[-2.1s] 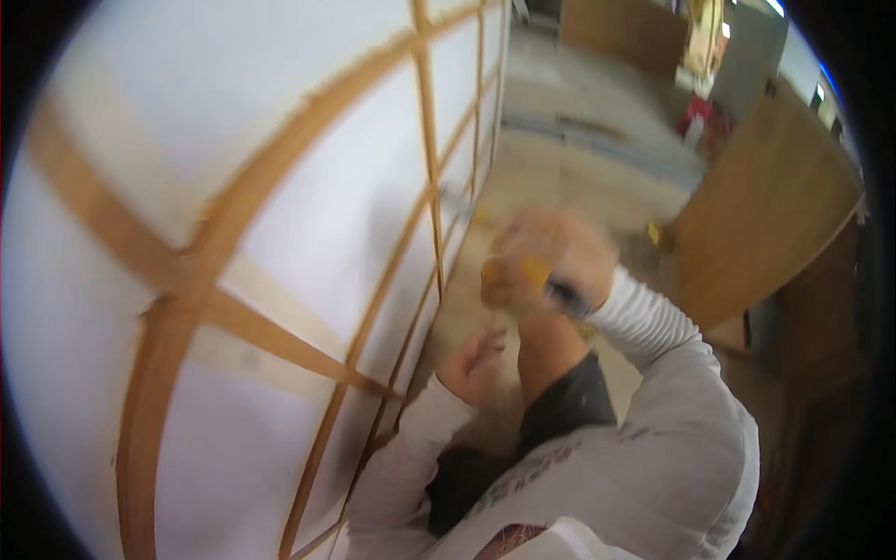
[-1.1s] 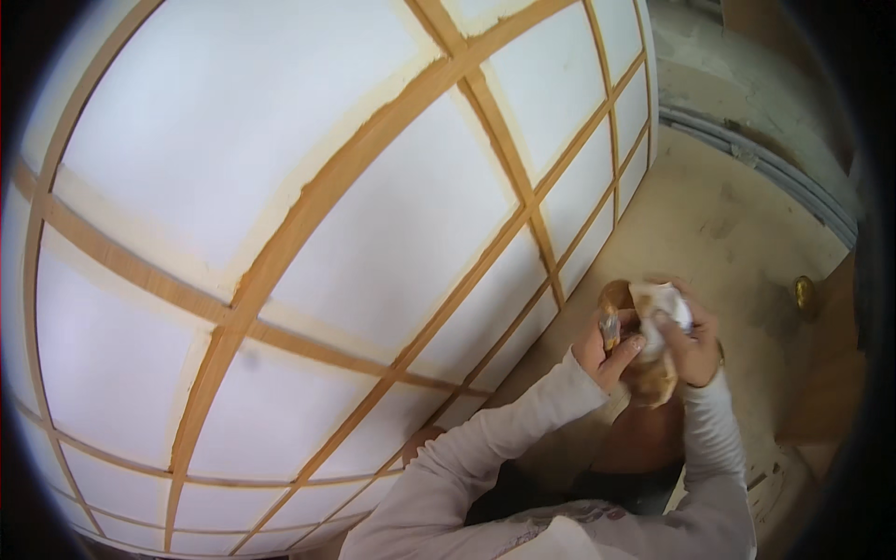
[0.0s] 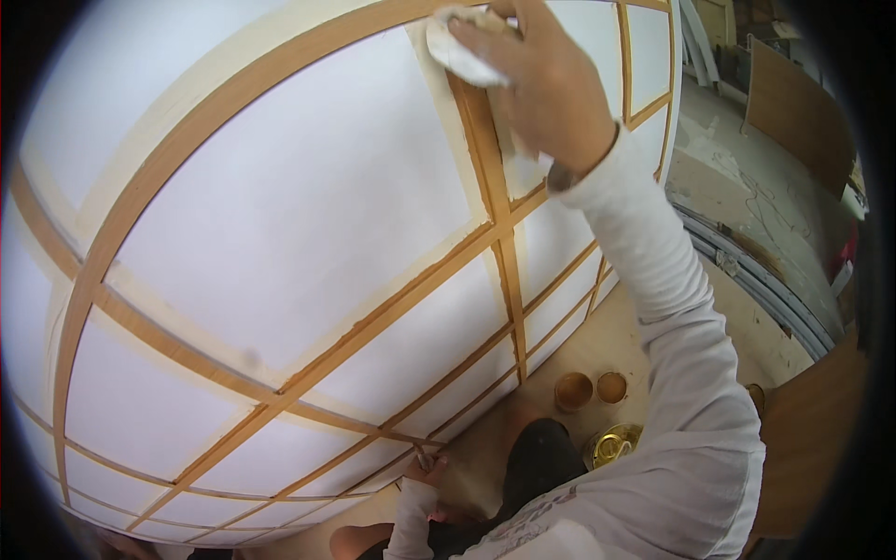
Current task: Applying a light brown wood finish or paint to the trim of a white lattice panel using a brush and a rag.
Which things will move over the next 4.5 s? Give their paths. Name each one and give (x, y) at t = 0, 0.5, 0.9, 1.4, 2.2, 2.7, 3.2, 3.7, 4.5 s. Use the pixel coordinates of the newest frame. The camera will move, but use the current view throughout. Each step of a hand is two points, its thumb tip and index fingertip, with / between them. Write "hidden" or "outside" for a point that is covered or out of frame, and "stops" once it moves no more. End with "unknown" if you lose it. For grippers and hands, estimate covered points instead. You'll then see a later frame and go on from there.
yellow-handled paintbrush: (424, 459) (451, 456) (460, 462) (461, 461) (468, 467) (475, 469) (478, 469) (478, 473) (545, 421)
stained white rag: (473, 53) (463, 48) (480, 107) (500, 196) (540, 260) (502, 258) (507, 239) (601, 242) (618, 448)
left hand: (442, 455)/(438, 456) (467, 458)/(461, 456) (476, 460)/(472, 459) (479, 460)/(471, 457) (483, 466)/(475, 461) (490, 470)/(483, 467) (492, 472)/(482, 468) (492, 473)/(481, 468) (561, 419)/(564, 418)
right hand: (489, 61)/(466, 31) (484, 32)/(455, 7) (505, 115)/(463, 82) (513, 195)/(492, 175) (550, 268)/(524, 243) (509, 264)/(490, 235) (509, 246)/(494, 215) (595, 213)/(601, 182) (612, 437)/(614, 414)

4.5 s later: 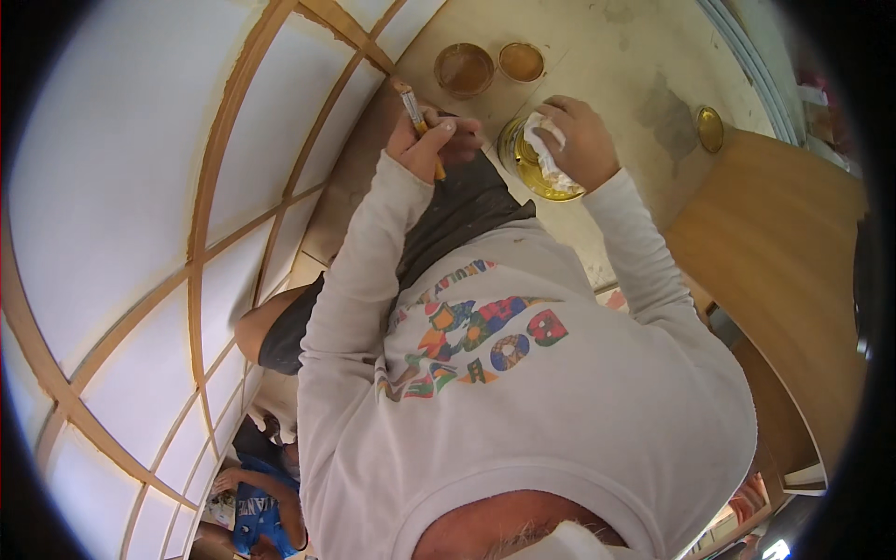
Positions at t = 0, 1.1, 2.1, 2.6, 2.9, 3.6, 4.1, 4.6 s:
yellow-handled paintbrush: (421, 127) (505, 45) (503, 55) (541, 56) (538, 59) (499, 47) (234, 183) (248, 199)
stained white rag: (550, 151) (521, 165) stops
left hand: (445, 120)/(451, 115) (395, 254)/(388, 246) (392, 230)/(383, 221) (369, 368)/(368, 372) (374, 355)/(374, 358) (385, 343)/(384, 344) unknown
right hand: (538, 136)/(537, 103) (495, 48)/(502, 41) (489, 63)/(493, 51) (531, 62)/(534, 47) (535, 65)/(536, 50) (501, 51)/(495, 41) (240, 184)/(231, 162) (248, 208)/(242, 180)

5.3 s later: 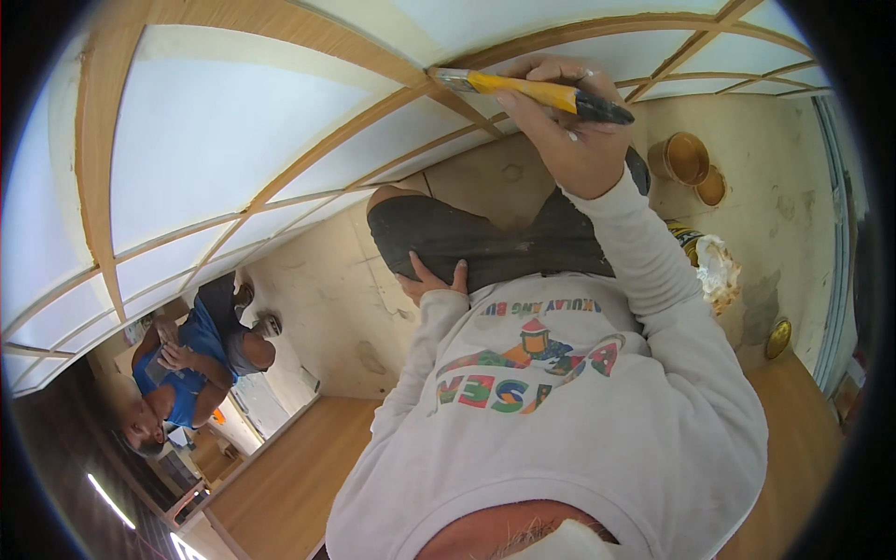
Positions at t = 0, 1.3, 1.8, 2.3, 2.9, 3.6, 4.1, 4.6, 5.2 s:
yellow-handled paintbrush: (526, 91) (521, 55) (504, 33) (527, 76) (714, 173) (705, 166) (727, 180) (733, 145) outside
right hand: (503, 97)/(530, 73) (499, 67)/(539, 37) (474, 52)/(498, 14) (514, 87)/(548, 61) (711, 170)/(718, 163) (703, 168)/(705, 157) (731, 181)/(730, 178) (735, 158)/(738, 134) outside

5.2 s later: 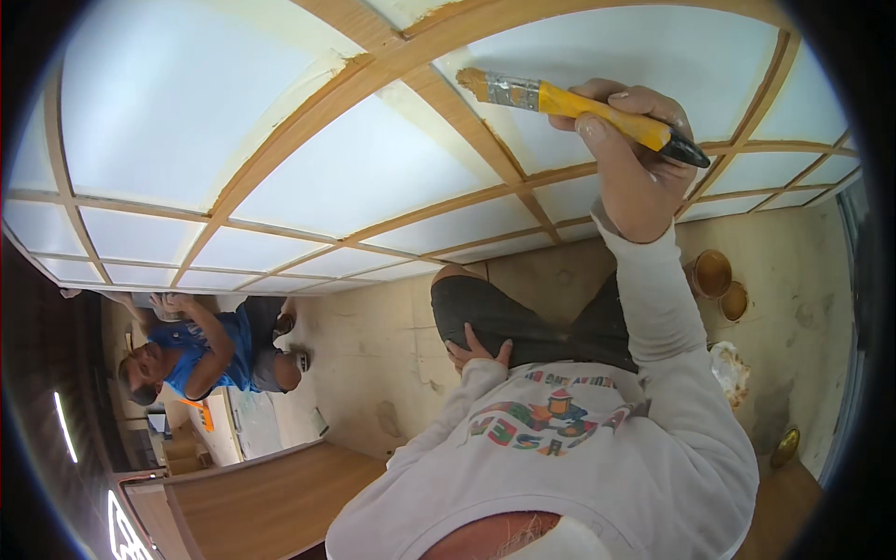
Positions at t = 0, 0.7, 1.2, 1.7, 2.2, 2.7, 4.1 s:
yellow-handled paintbrush: (577, 108) (560, 92) (570, 118) (571, 146) (568, 114) (586, 175) (732, 252)
right hand: (591, 124)/(618, 94) (559, 109)/(589, 74) (554, 126)/(583, 95) (561, 150)/(586, 130) (555, 124)/(585, 99) (572, 178)/(585, 161) (728, 252)/(737, 244)

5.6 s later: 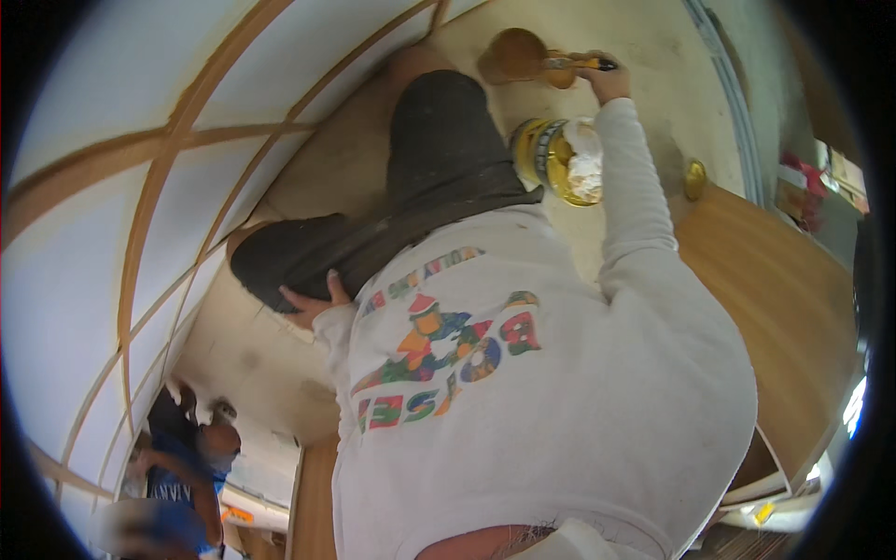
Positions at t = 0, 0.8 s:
yellow-handled paintbrush: (577, 63) (509, 35)
right hand: (575, 64)/(579, 52) (531, 37)/(523, 25)

